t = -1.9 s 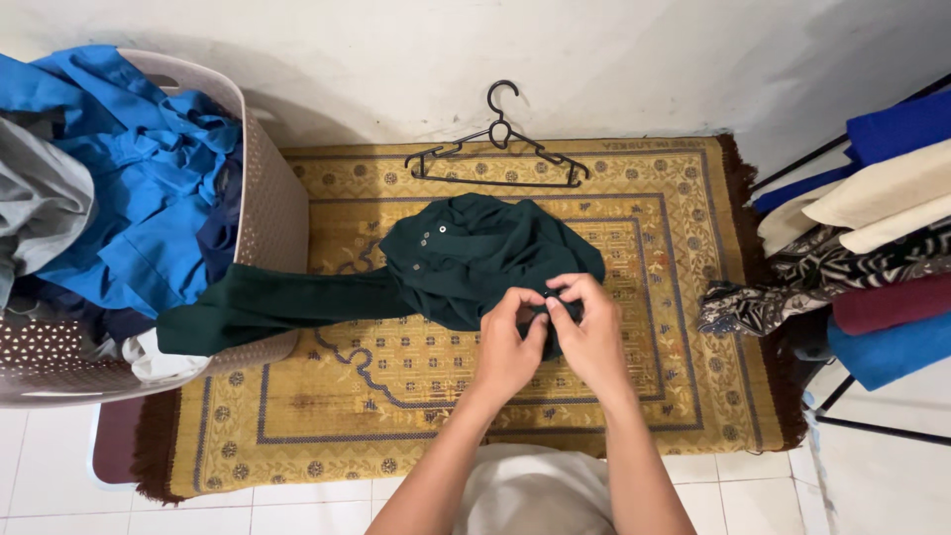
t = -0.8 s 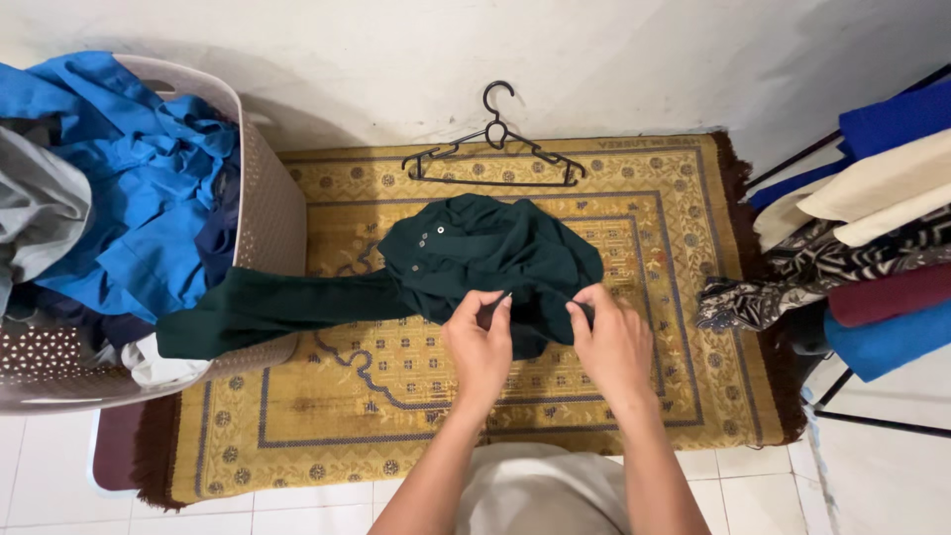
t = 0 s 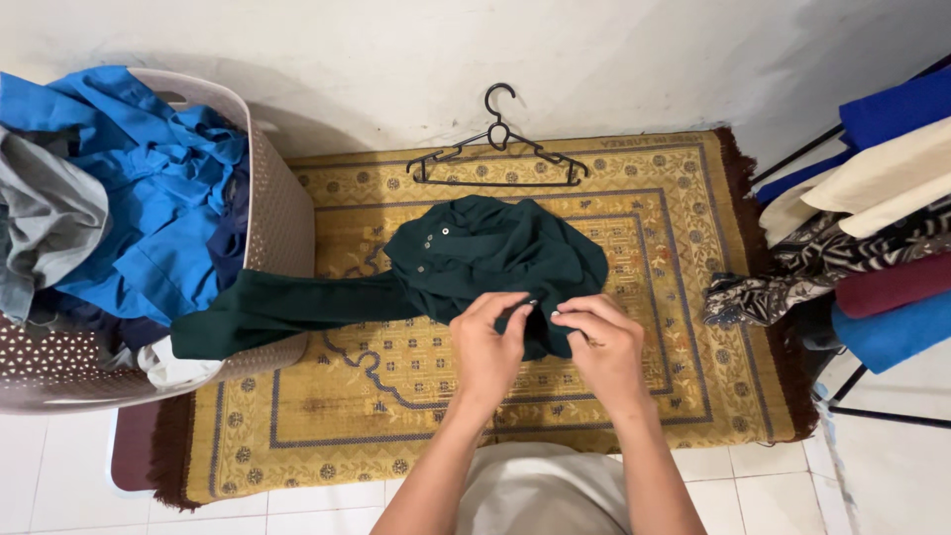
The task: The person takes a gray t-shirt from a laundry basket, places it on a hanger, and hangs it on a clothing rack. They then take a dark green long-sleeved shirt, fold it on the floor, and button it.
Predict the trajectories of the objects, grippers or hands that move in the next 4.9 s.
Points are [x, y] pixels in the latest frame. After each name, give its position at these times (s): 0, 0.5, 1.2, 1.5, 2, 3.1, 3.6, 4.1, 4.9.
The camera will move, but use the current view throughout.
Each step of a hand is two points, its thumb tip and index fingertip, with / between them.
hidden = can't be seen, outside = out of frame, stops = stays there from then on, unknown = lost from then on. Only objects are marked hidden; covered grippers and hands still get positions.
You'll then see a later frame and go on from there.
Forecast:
left hand: [524, 306]/[521, 292] [534, 318]/[539, 310] [535, 324]/[539, 314] [519, 313]/[525, 302] [521, 320]/[528, 310] [520, 332]/[532, 322] [510, 322]/[514, 309] stops
right hand: [570, 325]/[559, 315] [560, 329]/[553, 320] [554, 327]/[540, 302] [548, 327]/[546, 300] [553, 328]/[546, 321] [558, 338]/[545, 325] [536, 321]/[537, 309] [538, 328]/[537, 325] [538, 329]/[531, 325]

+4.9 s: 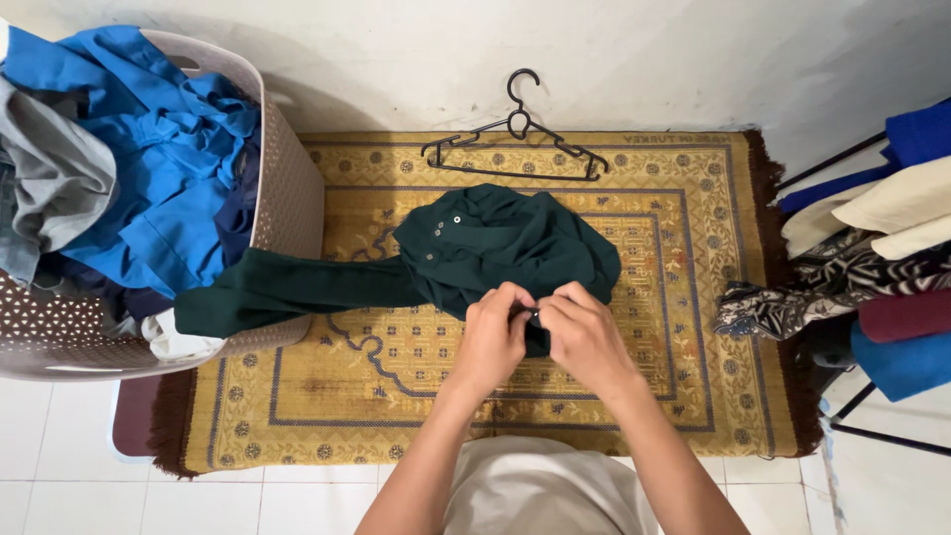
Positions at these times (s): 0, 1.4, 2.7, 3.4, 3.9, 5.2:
dark green long-sleeved shirt: [498, 254] [491, 253] [496, 249] [493, 242] [514, 249] [501, 229]
left hand: [525, 313]/[527, 302] [485, 273]/[475, 250] [479, 258]/[481, 239] [435, 233]/[443, 217] [438, 273]/[445, 264] [425, 170]/[420, 173]
right hand: [554, 323]/[547, 319] [577, 274]/[580, 239] [516, 243]/[509, 214] [540, 200]/[531, 189] [611, 226]/[609, 205] [592, 168]/[588, 164]

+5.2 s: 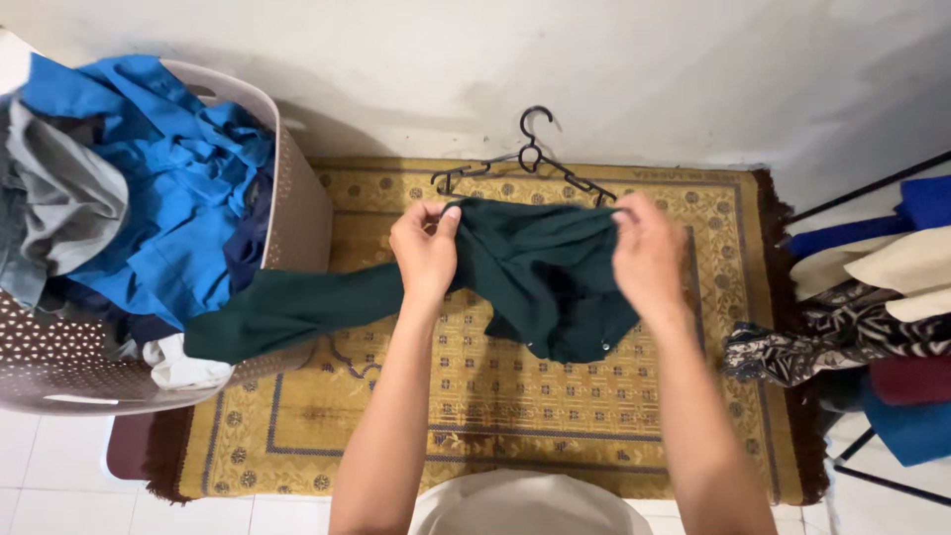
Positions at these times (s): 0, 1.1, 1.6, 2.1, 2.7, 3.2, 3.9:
dark green long-sleeved shirt: [528, 270] [540, 295] stops
left hand: [454, 209]/[449, 211] [507, 304]/[503, 297] [520, 298]/[519, 296] [512, 294]/[506, 293] [535, 319]/[519, 302] [468, 287]/[463, 285] [506, 322]/[499, 296]
right hand: [622, 216]/[617, 211] [541, 312]/[531, 278] [542, 295]/[538, 253] [583, 270]/[578, 263] [546, 323]/[552, 286] [593, 310]/[601, 282] [545, 329]/[529, 298]

